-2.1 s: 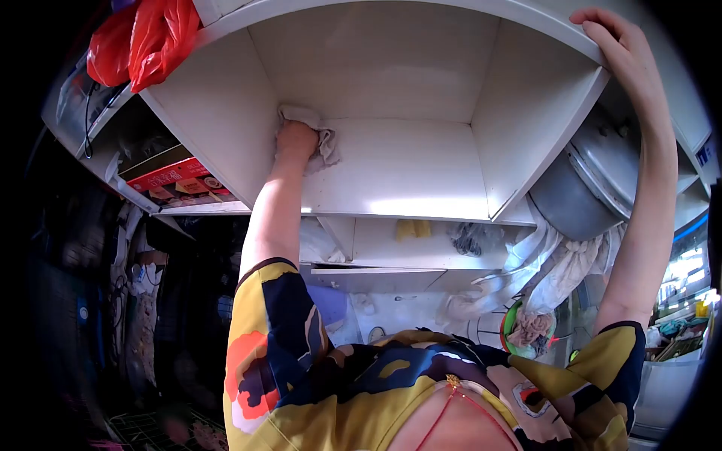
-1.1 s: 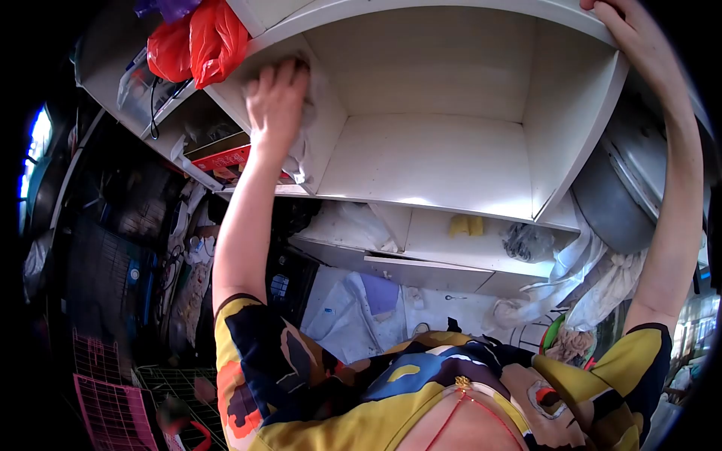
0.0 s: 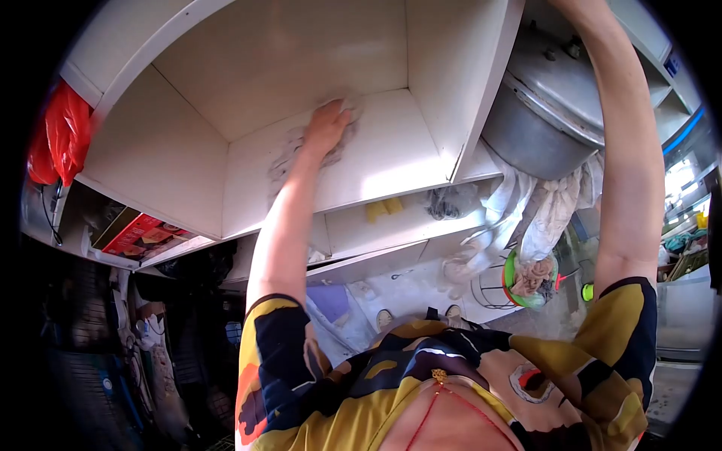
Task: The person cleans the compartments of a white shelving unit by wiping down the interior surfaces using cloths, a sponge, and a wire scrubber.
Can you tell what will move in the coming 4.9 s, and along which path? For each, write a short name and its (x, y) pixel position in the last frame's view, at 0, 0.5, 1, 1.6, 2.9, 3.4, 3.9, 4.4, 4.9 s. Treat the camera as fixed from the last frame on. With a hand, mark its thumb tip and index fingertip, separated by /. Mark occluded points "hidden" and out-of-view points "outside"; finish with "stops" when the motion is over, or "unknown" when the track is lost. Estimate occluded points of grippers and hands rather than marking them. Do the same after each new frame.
white cleaning cloth: (307, 149) (368, 165) (384, 81) (431, 100) (429, 229) (278, 173) (411, 137) (408, 140) (400, 163)
left hand: (345, 114)/(338, 99) (424, 155)/(423, 128) (364, 24)/(348, 9) (425, 73)/(427, 69) (400, 214)/(426, 197) (263, 148)/(249, 137) (413, 109)/(409, 88) (402, 97)/(406, 83) (395, 159)/(394, 136)

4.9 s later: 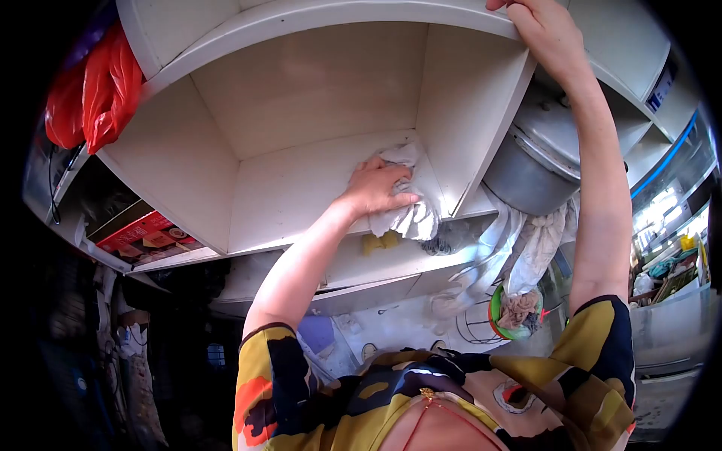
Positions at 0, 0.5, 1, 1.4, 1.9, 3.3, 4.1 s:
white cleaning cloth: (406, 197) (271, 166) (417, 154) (326, 203) (251, 230) (151, 214) (265, 298)
left hand: (403, 193)/(402, 173) (267, 165)/(253, 160) (430, 179)/(425, 166) (309, 204)/(299, 189) (251, 250)/(241, 247) (138, 227)/(126, 221) (241, 295)/(234, 293)

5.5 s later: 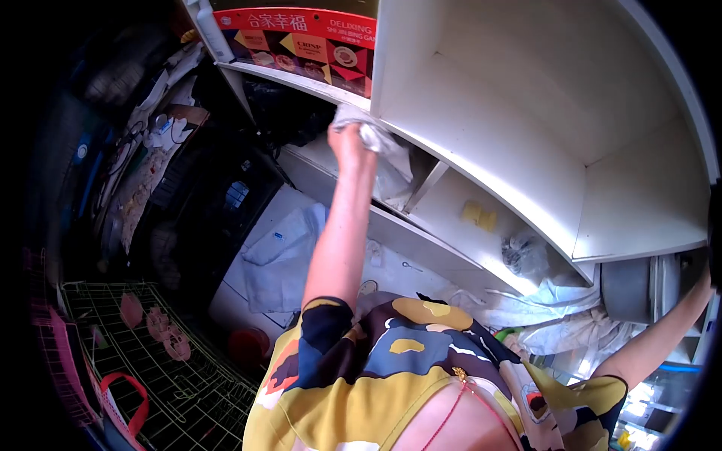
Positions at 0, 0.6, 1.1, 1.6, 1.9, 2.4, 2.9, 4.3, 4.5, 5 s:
white cleaning cloth: (378, 144) (429, 162) (558, 267) (537, 249) (574, 299) (619, 264) (585, 281) (438, 246) (419, 240) (428, 185)
left hand: (362, 120)/(357, 108) (454, 164)/(436, 160) (568, 270)/(563, 264) (549, 247)/(541, 236) (568, 306)/(571, 294) (573, 302)/(579, 281) (506, 297)/(511, 283) (427, 265)/(415, 247) (415, 241)/(401, 225) (428, 194)/(424, 186)

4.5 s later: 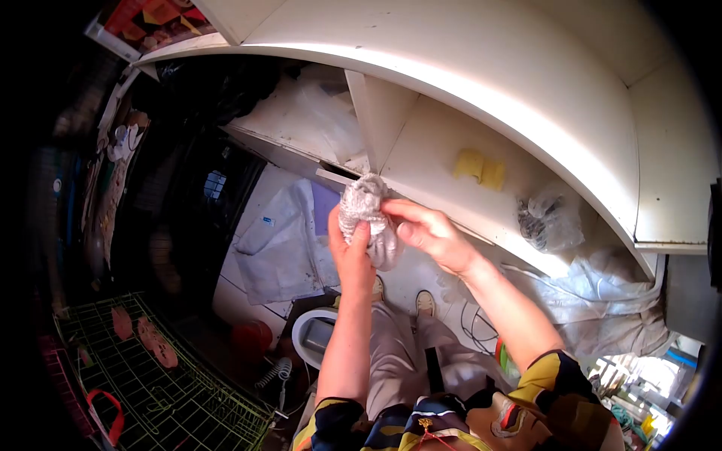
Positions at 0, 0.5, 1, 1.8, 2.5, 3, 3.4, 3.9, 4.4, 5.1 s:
white cleaning cloth: (367, 216) (372, 128) (362, 118) (429, 199) (460, 165) (461, 167) (459, 168) (453, 169) stops
yellow sponge: (479, 169) (479, 169) (474, 163) (498, 182) (504, 182) stops
steel wire scrubber: hidden hidden hidden hidden (533, 365) (531, 366) (547, 374) (492, 298) (374, 160) (374, 155)
left hand: (363, 219)/(344, 196) (376, 142)/(359, 129) (371, 138)/(354, 124) (441, 206)/(417, 193) (461, 183)/(459, 162) (462, 182)/(459, 161) (461, 181)/(459, 160) (492, 295)/(490, 272) (376, 165)/(355, 148) (375, 152)/(369, 140)
right hand: (396, 232)/(384, 208) (467, 178)/(464, 166) (479, 183)/(476, 171) (497, 183)/(496, 179) (501, 375)/(500, 371) (520, 372)/(523, 369) (551, 375)/(554, 376) (504, 313)/(510, 303) (458, 200)/(455, 188) (454, 192)/(450, 186)

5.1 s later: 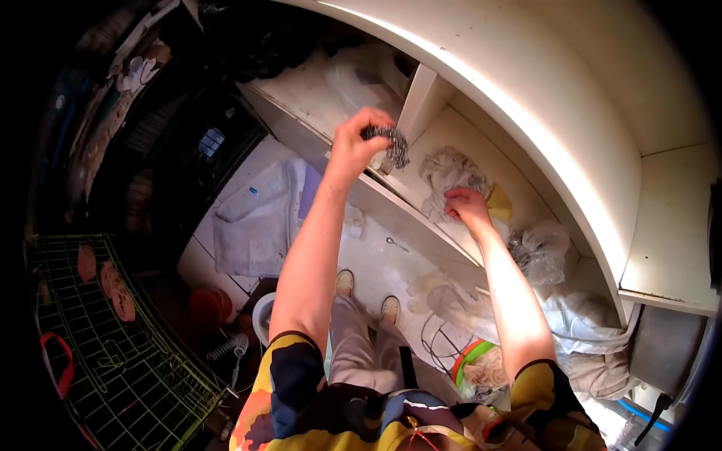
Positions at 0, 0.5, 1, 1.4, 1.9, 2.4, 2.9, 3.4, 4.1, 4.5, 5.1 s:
white cleaning cloth: (451, 178) (451, 178) (451, 178) (451, 178) (451, 178) (449, 175) (441, 130) (329, 229) (481, 176) (393, 191) (489, 169)
yellow sponge: (500, 203) (500, 203) (500, 203) (500, 203) (500, 203) (500, 203) (500, 203) (500, 203) (465, 176) (395, 224) (436, 235)
steel wire scrubber: (387, 144) (387, 153) (396, 157) (408, 149) (399, 147) (362, 269) (336, 269) (308, 263) (299, 280) (318, 268) (314, 268)
left hand: (389, 142)/(386, 129) (387, 148)/(382, 138) (393, 155)/(384, 144) (399, 150)/(390, 142) (398, 153)/(380, 148) (358, 271)/(343, 269) (334, 271)/(320, 270) (309, 265)/(295, 265) (296, 281)/(287, 281) (310, 271)/(300, 270) (306, 272)/(298, 272)
right hand: (448, 202)/(445, 195) (447, 203)/(444, 196) (446, 204)/(444, 196) (446, 202)/(444, 196) (446, 202)/(445, 196) (447, 193)/(452, 169) (433, 150)/(447, 133) (341, 251)/(341, 229) (475, 172)/(493, 162) (402, 216)/(394, 192) (478, 184)/(487, 171)

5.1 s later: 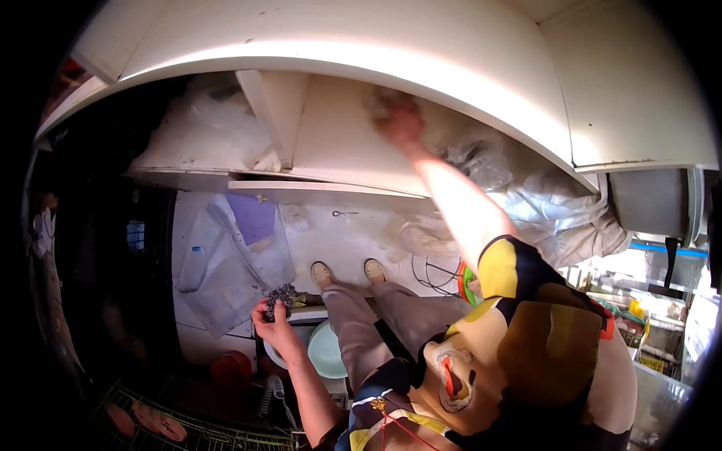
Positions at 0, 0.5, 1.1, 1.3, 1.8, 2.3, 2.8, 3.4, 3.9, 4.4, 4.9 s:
white cleaning cloth: (386, 104) (397, 155) (349, 208) (378, 195) (374, 156) stops
yellow sponge: (368, 195) (400, 185) (359, 233) (383, 212) (355, 179) stops
steel wire scrubber: (279, 300) (290, 294) (328, 270) (332, 275) (326, 284) (327, 297) (296, 273) (292, 227) (268, 251) (217, 279) (270, 230)
clear plastic bag of scrubbers: (479, 162) (479, 162) (479, 162) (479, 162) (496, 172) (489, 179) (471, 198) (489, 264) hidden hidden hidden
left hand: (277, 302)/(270, 307) (287, 295)/(280, 300) (325, 271)/(312, 271) (329, 274)/(319, 273) (322, 283)/(313, 282) (321, 295)/(313, 296) (295, 270)/(283, 266) (291, 227)/(279, 216) (264, 250)/(254, 238) (217, 279)/(209, 270) (261, 226)/(234, 199)
right hand: (382, 125)/(385, 107) (406, 184)/(402, 161) (374, 229)/(362, 211) (396, 211)/(389, 188) (474, 146)/(492, 130) (485, 170)/(487, 156) (489, 173)/(490, 168) (510, 230)/(505, 216) unknown

